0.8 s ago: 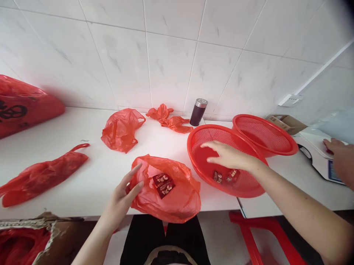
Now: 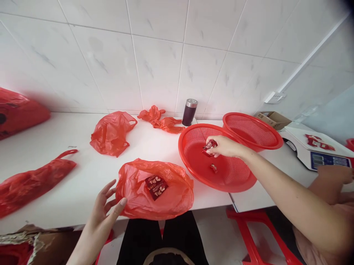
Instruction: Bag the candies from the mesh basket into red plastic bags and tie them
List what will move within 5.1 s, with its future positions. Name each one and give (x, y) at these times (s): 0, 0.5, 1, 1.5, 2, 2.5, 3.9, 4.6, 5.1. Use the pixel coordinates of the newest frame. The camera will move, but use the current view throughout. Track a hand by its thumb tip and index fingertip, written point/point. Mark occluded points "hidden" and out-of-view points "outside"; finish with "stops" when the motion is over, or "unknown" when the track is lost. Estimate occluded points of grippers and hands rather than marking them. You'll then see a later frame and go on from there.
red plastic bag: (155, 190) (154, 190) (156, 191) (153, 190) (152, 194) (144, 195) (117, 169) (101, 181) (122, 187)
handful of red wrapped candies: (210, 147) (210, 163) (189, 147) (147, 189) (147, 189) (147, 189) hidden hidden hidden
left hand: (125, 196)/(116, 180) (127, 199)/(116, 183) (129, 199)/(121, 186) (119, 196)/(119, 188) (115, 199)/(118, 204) (91, 182)/(100, 167) (120, 140)/(128, 122) (115, 147)/(120, 159) (115, 156)/(127, 151)
right hand: (207, 153)/(206, 150) (212, 172)/(211, 168) (185, 150)/(185, 146) (175, 157)/(171, 156) (204, 162)/(205, 163) (188, 162)/(178, 162) (129, 125)/(125, 121) (110, 156)/(116, 153) (123, 152)/(119, 154)

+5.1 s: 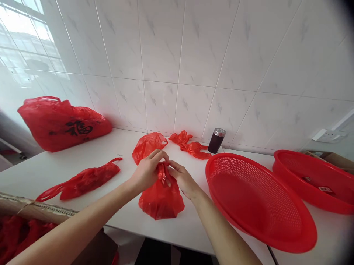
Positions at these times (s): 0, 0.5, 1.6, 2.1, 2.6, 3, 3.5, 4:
red plastic bag: (161, 195) (157, 191) (169, 187) (167, 190) (166, 189) (163, 188) (167, 192) (28, 217)
left hand: (159, 168)/(168, 165) (133, 181)/(136, 187) (164, 173)/(160, 173) (161, 173)/(160, 177) (160, 171)/(160, 174) (151, 170)/(150, 178) (168, 187)/(169, 184) (18, 193)/(40, 185)
right hand: (167, 166)/(162, 166) (183, 176)/(178, 179) (182, 173)/(182, 177) (173, 180)/(177, 178) (176, 177)/(179, 183) (186, 173)/(183, 180) (186, 173)/(186, 179) (185, 177)/(189, 174)

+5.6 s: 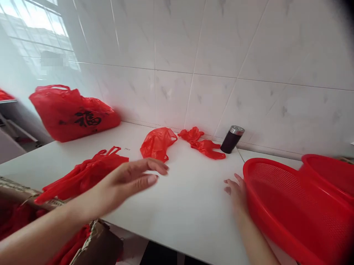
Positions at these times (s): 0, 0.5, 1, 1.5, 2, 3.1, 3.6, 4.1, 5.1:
red plastic bag: (209, 148) (209, 148) (209, 148) (209, 148) (206, 177) (192, 179) (193, 167) (205, 174) (200, 181)
right hand: (228, 179)/(234, 174) (232, 184)/(235, 180) (231, 185)/(233, 181) (208, 164)/(206, 160) (210, 160)/(210, 158) (201, 172)/(202, 163) (215, 169)/(213, 166) (228, 162)/(227, 163) (197, 185)/(196, 173)

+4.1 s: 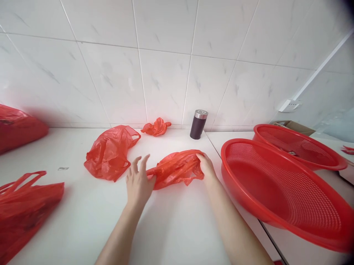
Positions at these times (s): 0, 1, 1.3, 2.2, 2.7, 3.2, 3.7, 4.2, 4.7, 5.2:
red plastic bag: (176, 169) (172, 178) (168, 184) (170, 193) (188, 214) (273, 235) (265, 242) (156, 249) (164, 237) (170, 227)
red mesh basket: (299, 147) (299, 147) (299, 147) (299, 147) (299, 144) (313, 130) (263, 132) (234, 170) (252, 186) (252, 186)
pink and red wrapped candies: hidden hidden hidden hidden hidden hidden (243, 135) (243, 135) (215, 181) (222, 178)
left hand: (152, 174)/(150, 158) (151, 176)/(153, 167) (138, 179)/(147, 167) (149, 181)/(156, 173) (168, 193)/(177, 194) (257, 243)/(284, 243) (241, 227)/(262, 213) (156, 201)/(158, 191) unknown
right hand: (195, 151)/(195, 152) (167, 187)/(165, 172) (184, 194)/(175, 171) (236, 174)/(269, 111) (322, 167)/(314, 161) (315, 147)/(322, 148) (334, 174)/(320, 168) (269, 211)/(264, 208) (216, 192)/(207, 171) (220, 178)/(216, 174)

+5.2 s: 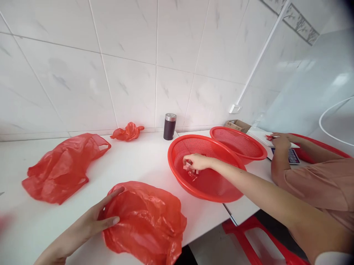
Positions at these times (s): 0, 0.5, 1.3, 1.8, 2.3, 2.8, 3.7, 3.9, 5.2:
red plastic bag: (145, 221) (145, 220) (145, 215) (142, 215) (143, 215) (138, 219) (131, 216) (128, 215) (56, 215)
pink and red wrapped candies: (190, 169) (189, 176) (151, 194) (151, 194) (151, 194) (151, 194) (151, 194) hidden hidden
red and white wrapped candies: (210, 163) (210, 163) (210, 163) (195, 169) (191, 153) (128, 225) hidden hidden hidden
left hand: (120, 209)/(124, 188) (123, 196)/(118, 185) (117, 211)/(115, 189) (98, 223)/(89, 207) (100, 225)/(97, 218) (100, 228)/(100, 231) (90, 221)/(81, 220) (64, 197)/(62, 190) (92, 150)/(98, 149)
right hand: (188, 170)/(185, 167) (191, 182)/(189, 179) (163, 174)/(155, 170) (193, 178)/(190, 160) (190, 161)/(186, 158) (160, 194)/(160, 180) (155, 161)/(153, 154) (157, 150)/(152, 144) (35, 119)/(45, 118)

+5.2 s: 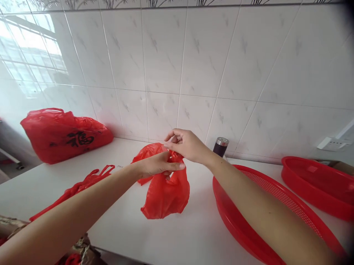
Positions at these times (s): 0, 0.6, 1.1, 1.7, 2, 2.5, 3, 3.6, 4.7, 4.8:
red plastic bag: (167, 193) (163, 187) (169, 199) (167, 190) (164, 188) (171, 191) stops
left hand: (183, 165)/(182, 163) (175, 162)/(172, 171) (163, 167)/(172, 166) (141, 179)/(143, 186) (152, 172)/(157, 176) (161, 177)/(159, 179) unknown
right hand: (168, 144)/(168, 143) (173, 170)/(173, 165) (176, 164)/(170, 160) (188, 170)/(188, 177) (175, 178)/(179, 178) (185, 184)/(186, 184) (186, 184)/(186, 184) (187, 185)/(186, 184) (196, 181)/(194, 185) (196, 180)/(194, 185)

